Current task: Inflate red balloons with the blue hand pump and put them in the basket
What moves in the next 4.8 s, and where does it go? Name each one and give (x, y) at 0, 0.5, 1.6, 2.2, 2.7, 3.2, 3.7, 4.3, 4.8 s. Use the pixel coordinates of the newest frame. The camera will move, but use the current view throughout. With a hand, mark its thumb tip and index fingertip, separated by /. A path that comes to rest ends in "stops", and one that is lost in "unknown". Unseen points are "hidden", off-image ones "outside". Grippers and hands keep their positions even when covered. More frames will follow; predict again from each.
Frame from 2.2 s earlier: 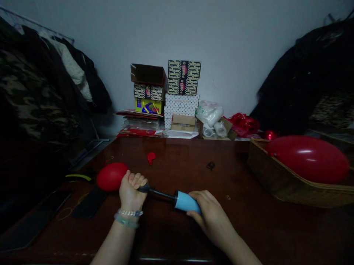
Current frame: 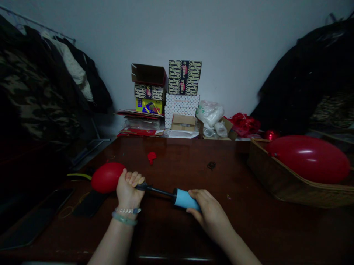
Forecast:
red balloon: (107, 177) (128, 174) (124, 177) (108, 178) (121, 175) (121, 175) (116, 178) (119, 176) (116, 178)
left hand: (130, 168)/(127, 182) (147, 171)/(143, 185) (145, 172)/(141, 185) (133, 169)/(129, 182) (143, 170)/(138, 184) (141, 169)/(137, 183) (138, 171)/(134, 183) stops
right hand: (191, 209)/(189, 195) (184, 215)/(184, 200) (186, 214)/(185, 199) (189, 210)/(188, 195) (187, 212)/(187, 198) (185, 214)/(185, 197) (191, 210)/(189, 196) (186, 214)/(185, 197) (191, 209)/(189, 195)

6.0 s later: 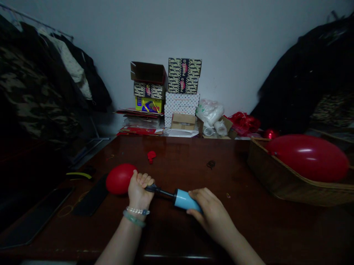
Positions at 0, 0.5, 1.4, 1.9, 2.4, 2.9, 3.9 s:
red balloon: (121, 179) (116, 175) (127, 176) (110, 179) (129, 177) (111, 180) (107, 180)
left hand: (139, 170)/(137, 182) (135, 167)/(134, 182) (144, 168)/(143, 184) (128, 168)/(126, 181) (145, 169)/(144, 184) (127, 167)/(127, 182) (129, 168)/(128, 181)

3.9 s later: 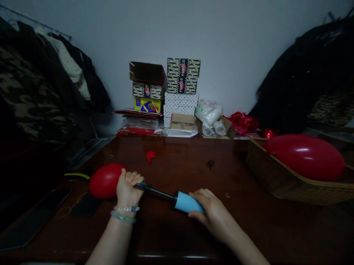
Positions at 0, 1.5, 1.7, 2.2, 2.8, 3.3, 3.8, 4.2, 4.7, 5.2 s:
red balloon: (106, 181) (133, 176) (124, 176) (113, 179) (125, 177) (116, 177) (127, 177) (107, 179) (131, 176) (104, 182)
left hand: (128, 168)/(126, 181) (148, 169)/(146, 185) (146, 168)/(143, 184) (134, 171)/(128, 182) (145, 172)/(138, 185) (138, 172)/(132, 183) (148, 172)/(142, 185) (131, 170)/(124, 182) (149, 172)/(144, 185) (130, 170)/(124, 182)
right hand: (190, 213)/(188, 194) (183, 215)/(182, 198) (182, 216)/(181, 197) (191, 210)/(188, 194) (184, 213)/(182, 194) (191, 211)/(187, 193) (183, 214)/(181, 195) (192, 209)/(188, 191) (184, 212)/(182, 194) (193, 207)/(189, 190)

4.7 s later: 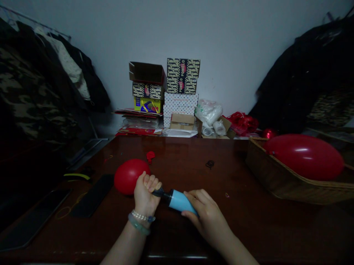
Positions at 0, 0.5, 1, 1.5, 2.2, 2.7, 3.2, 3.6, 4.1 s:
red balloon: (131, 176) (104, 181) (132, 174) (101, 179) (121, 174) (110, 178) (116, 174) (107, 178) (121, 176)
left hand: (149, 172)/(144, 185) (129, 170)/(123, 182) (150, 172)/(145, 186) (129, 169)/(123, 182) (145, 170)/(140, 184) (134, 171)/(128, 183) (141, 170)/(135, 183) (132, 170)/(126, 182) (145, 170)/(140, 184)
right hand: (183, 212)/(182, 194) (193, 207)/(189, 190) (184, 211)/(182, 194) (194, 207)/(190, 191) (184, 211)/(182, 194) (193, 205)/(189, 190) (187, 209)/(184, 192) (193, 205)/(189, 189) (185, 209)/(183, 192)

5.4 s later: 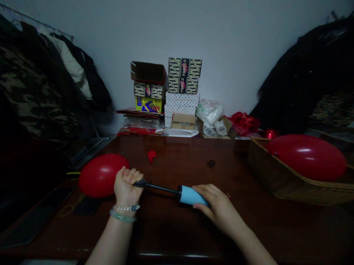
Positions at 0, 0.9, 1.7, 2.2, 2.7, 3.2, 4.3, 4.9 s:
red balloon: (103, 175) (109, 173) (118, 173) (110, 174) (105, 167) (107, 170) (121, 172) (104, 174)
left hand: (131, 167)/(124, 180) (133, 167)/(127, 180) (143, 168)/(138, 182) (137, 167)/(131, 182) (135, 164)/(129, 180) (137, 166)/(131, 181) (144, 166)/(139, 181) (132, 166)/(126, 179)

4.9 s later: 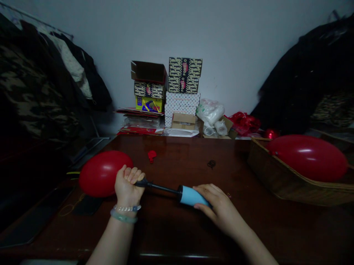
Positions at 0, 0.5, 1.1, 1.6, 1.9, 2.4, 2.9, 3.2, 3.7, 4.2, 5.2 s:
red balloon: (105, 174) (122, 172) (98, 174) (120, 167) (110, 171) (110, 174) (114, 170) (104, 176) (126, 170) (98, 170) (95, 172)
left hand: (132, 166)/(126, 180) (147, 168)/(141, 183) (127, 166)/(121, 181) (146, 168)/(141, 183) (140, 167)/(134, 182) (136, 168)/(130, 182) (141, 167)/(136, 183) (130, 167)/(123, 181) (148, 168)/(143, 184) (129, 165)/(124, 181) (133, 164)/(128, 181)
right hand: (195, 205)/(191, 189) (190, 207)/(189, 192) (196, 203)/(193, 188) (188, 208)/(187, 192) (188, 209)/(187, 192) (195, 204)/(192, 190) (189, 210)/(188, 192) (197, 205)/(194, 190) (188, 208)/(188, 191) (196, 205)/(192, 188) (191, 209)/(188, 190)

